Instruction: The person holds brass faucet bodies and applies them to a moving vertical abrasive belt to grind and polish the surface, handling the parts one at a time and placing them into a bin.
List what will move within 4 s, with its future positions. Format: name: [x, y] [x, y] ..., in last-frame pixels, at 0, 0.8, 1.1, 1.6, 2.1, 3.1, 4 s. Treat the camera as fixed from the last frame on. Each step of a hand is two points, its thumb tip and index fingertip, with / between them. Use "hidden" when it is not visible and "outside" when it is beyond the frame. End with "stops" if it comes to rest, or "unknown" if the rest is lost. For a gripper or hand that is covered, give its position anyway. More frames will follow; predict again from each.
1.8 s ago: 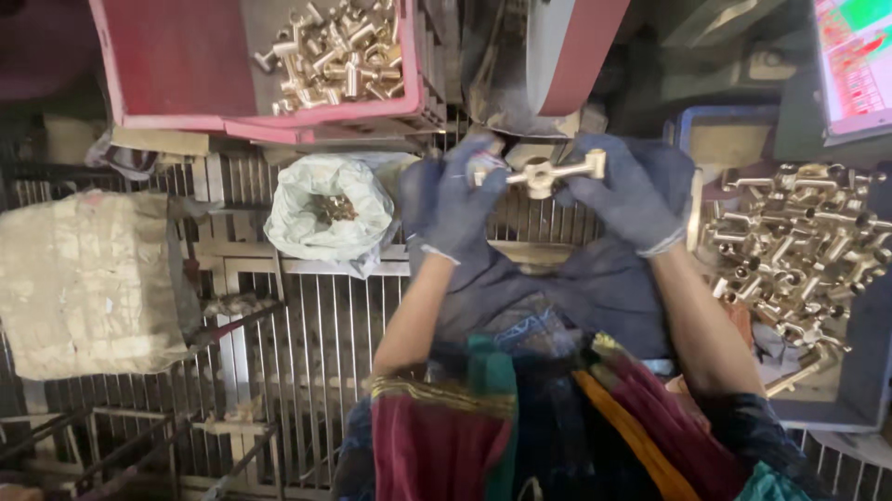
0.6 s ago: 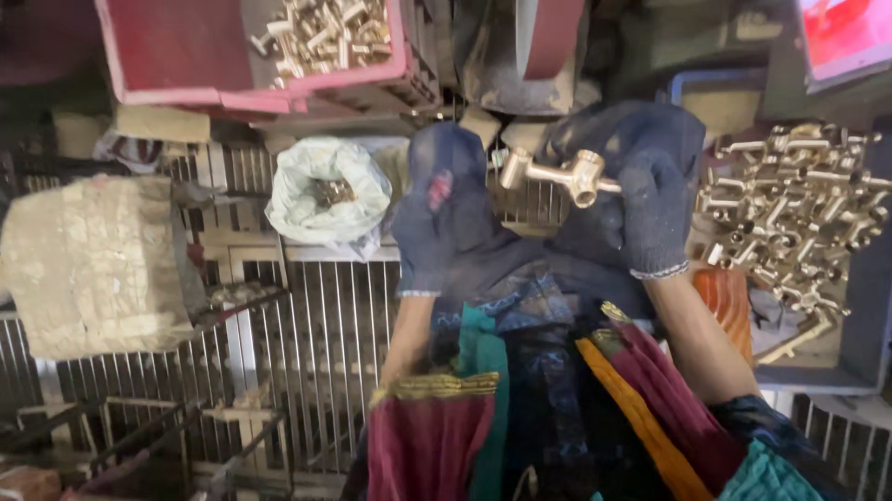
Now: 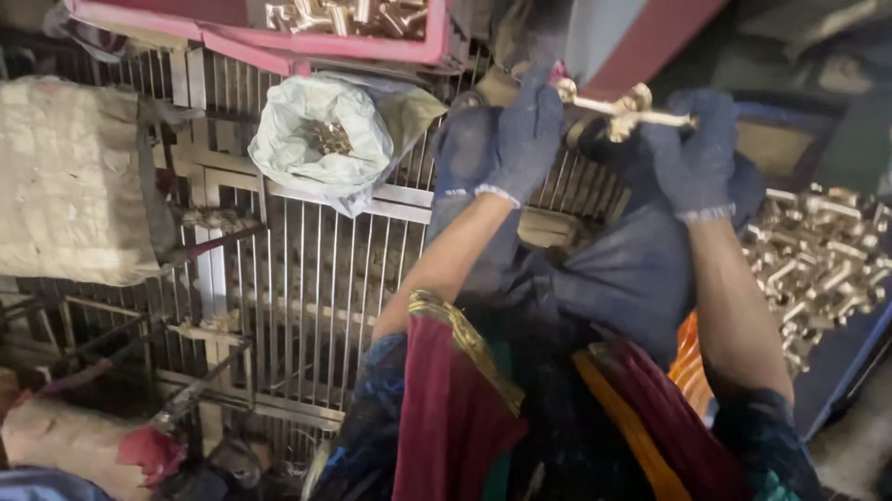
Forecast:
brass faucet body: [627, 111] [649, 93] [624, 132] [650, 186] [624, 179] [664, 90] [609, 263]
small red and grey rag: [557, 74] hidden hidden [510, 193] [558, 134] [599, 48] [535, 208]
left hand: [553, 94]/[553, 74] [569, 71]/[569, 41] [564, 105]/[578, 103] [517, 201]/[509, 164] [565, 171]/[556, 119] [589, 79]/[589, 43] [542, 232]/[547, 212]
right hand: [651, 124]/[679, 112] [670, 115]/[693, 96] [658, 133]/[674, 117] [695, 196]/[676, 190] [654, 188]/[680, 176] [696, 106]/[708, 95] [623, 281]/[597, 295]

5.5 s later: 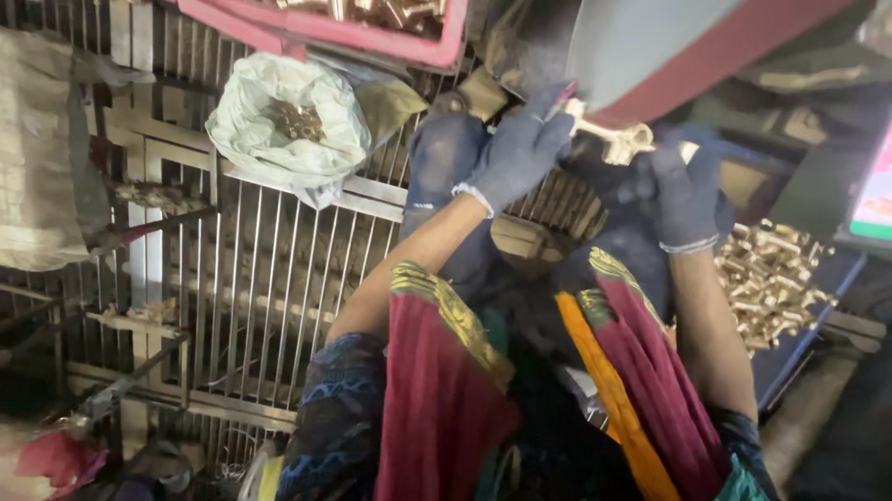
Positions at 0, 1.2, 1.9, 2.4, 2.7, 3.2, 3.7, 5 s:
brass faucet body: [626, 141] [573, 233] [634, 123] [613, 156] [667, 132] [601, 142] [590, 298] hidden
small red and grey rag: [563, 97] hidden [574, 83] [583, 86] [589, 88] [606, 127] [630, 182] hidden
left hand: [569, 116]/[573, 94] [531, 205]/[541, 186] [576, 99]/[577, 57] [562, 120]/[572, 118] [591, 102]/[592, 59] [558, 99]/[567, 118] [613, 189]/[652, 156] outside
right hand: [664, 147]/[675, 144] [598, 253]/[617, 242] [659, 135]/[678, 130] [648, 152]/[654, 139] [690, 141]/[714, 138] [625, 149]/[623, 138] [600, 276]/[603, 248] [739, 296]/[776, 288]

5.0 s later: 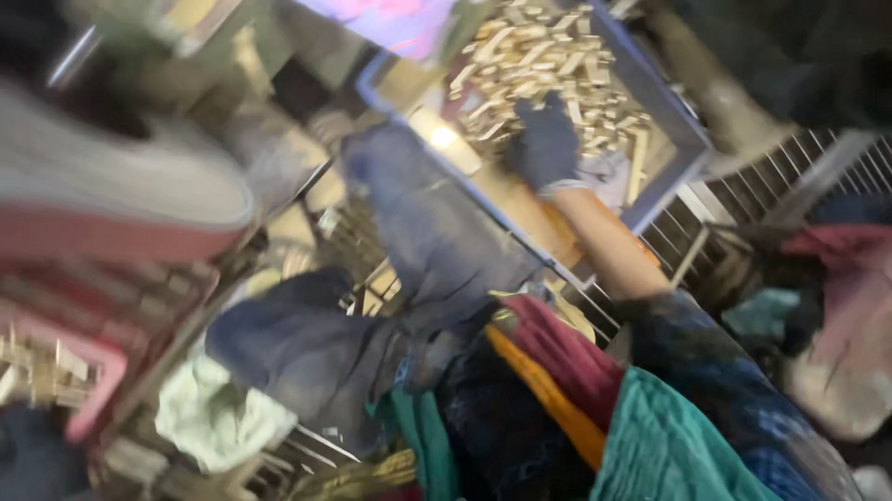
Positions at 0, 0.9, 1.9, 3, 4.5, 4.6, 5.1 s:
brass faucet body: hidden [419, 264] [311, 181] [268, 234] [306, 198] [301, 188] [388, 262]
small red and grey rag: hidden [275, 375] hidden hidden hidden hidden [239, 386]
left hand: [38, 350]/[69, 354] [331, 374]/[282, 372] [273, 224]/[282, 219] [231, 250]/[237, 251] [249, 231]/[265, 223] [249, 228]/[268, 221] [258, 361]/[233, 349]
right hand: [512, 129]/[515, 96] [475, 241]/[460, 246] [322, 146]/[327, 152] [277, 223]/[282, 205] [299, 152]/[302, 160] [301, 150]/[304, 159] [416, 239]/[414, 219]

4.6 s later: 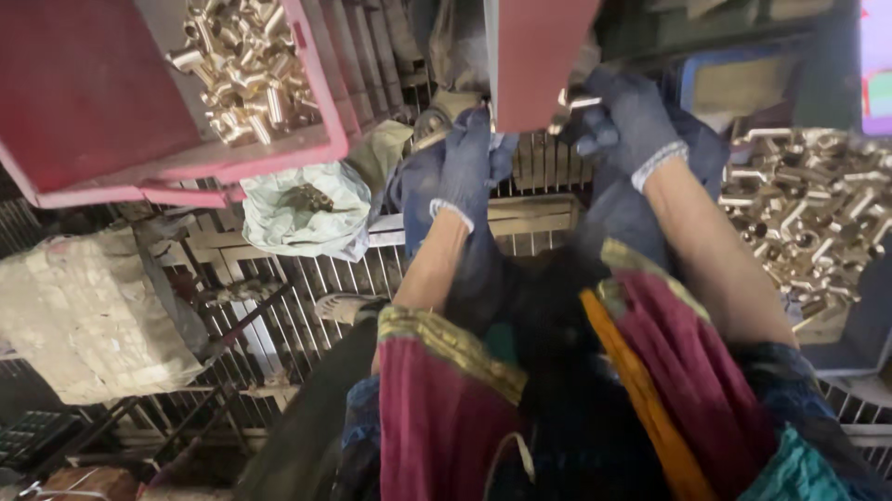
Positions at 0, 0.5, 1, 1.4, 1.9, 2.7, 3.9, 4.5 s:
brass faucet body: [560, 110] [611, 256] [490, 127] [489, 123] [553, 282] [558, 123] [484, 137] [501, 227]
small red and grey rag: hidden [402, 256] [420, 126] [430, 203] [441, 281] [473, 108] [417, 120] [441, 113]
left hand: [484, 111]/[502, 116] [435, 250]/[420, 222] [445, 140]/[435, 112] [436, 102]/[447, 111] [443, 282]/[429, 257] [474, 116]/[489, 108] [434, 122]/[431, 121] [435, 197]/[442, 196]
right hand: [598, 76]/[587, 85] [667, 264]/[678, 242] [540, 127]/[568, 77] [528, 121]/[530, 120] [538, 318]/[519, 291] [597, 112]/[603, 95] [525, 141]/[539, 114] [539, 233]/[556, 198]

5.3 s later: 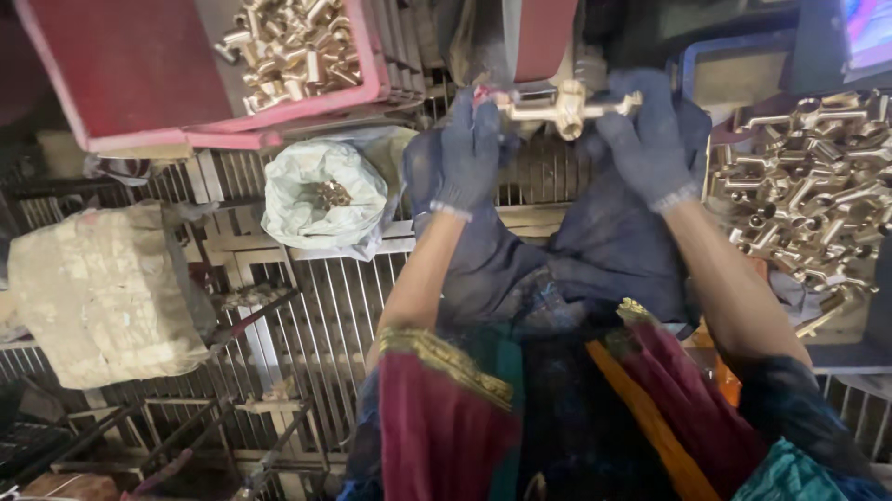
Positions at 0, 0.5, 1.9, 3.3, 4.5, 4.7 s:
brass faucet body: [569, 110] [558, 109] [516, 197] hidden [579, 117] [554, 160]
small red and grey rag: [485, 95] hidden [432, 196] hidden [489, 106] [478, 132]
left hand: [490, 123]/[480, 102] [492, 110]/[512, 111] [441, 210]/[433, 180] [484, 90]/[499, 101] [509, 120]/[500, 110] [489, 144]/[487, 130]
right hand: [601, 114]/[612, 92] [593, 83]/[588, 91] [559, 185]/[547, 179] [584, 64]/[577, 72] [616, 101]/[606, 108] [584, 154]/[590, 143]

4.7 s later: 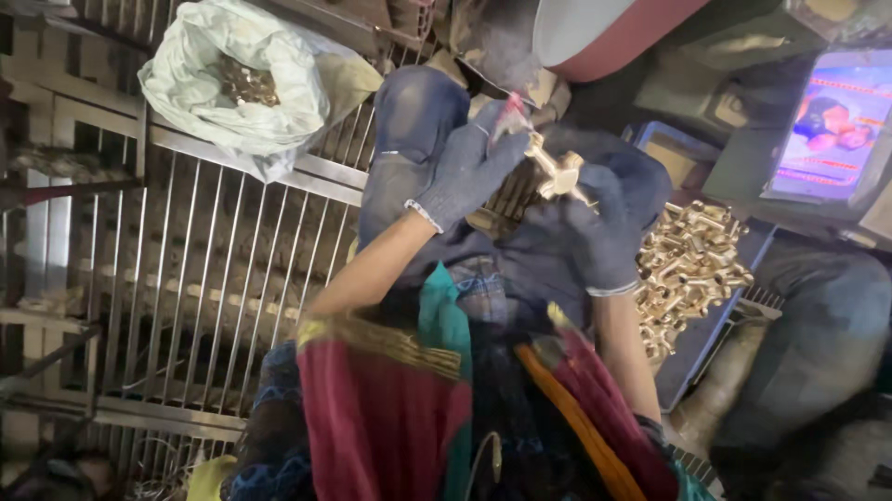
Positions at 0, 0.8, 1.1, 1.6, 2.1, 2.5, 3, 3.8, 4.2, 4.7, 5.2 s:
brass faucet body: [562, 175] [603, 126] [566, 111] [577, 127] [524, 228] [611, 131] [565, 108] [594, 97] [553, 131] [569, 145] [573, 106]
small red and grey rag: [511, 113] [546, 84] [519, 51] [512, 73] [476, 148] [550, 96] [511, 58] [543, 73] [506, 78] [501, 102] [525, 58]
left hand: [520, 130]/[516, 116] [539, 112]/[544, 54] [522, 75]/[510, 50] [525, 112]/[522, 104] [483, 172]/[492, 167] [546, 121]/[554, 56] [522, 78]/[518, 60] [536, 81]/[539, 40] [516, 74]/[519, 90] [519, 110]/[513, 87] [529, 75]/[525, 37]
right hand: [585, 182]/[592, 175] [613, 149]/[638, 138] [598, 117]/[610, 103] [611, 135]/[599, 133] [568, 253]/[547, 220] [625, 145]/[642, 146] [594, 119]/[603, 112] [613, 109]/[628, 106] [601, 114]/[593, 113] [598, 160]/[613, 143] [592, 122]/[612, 113]

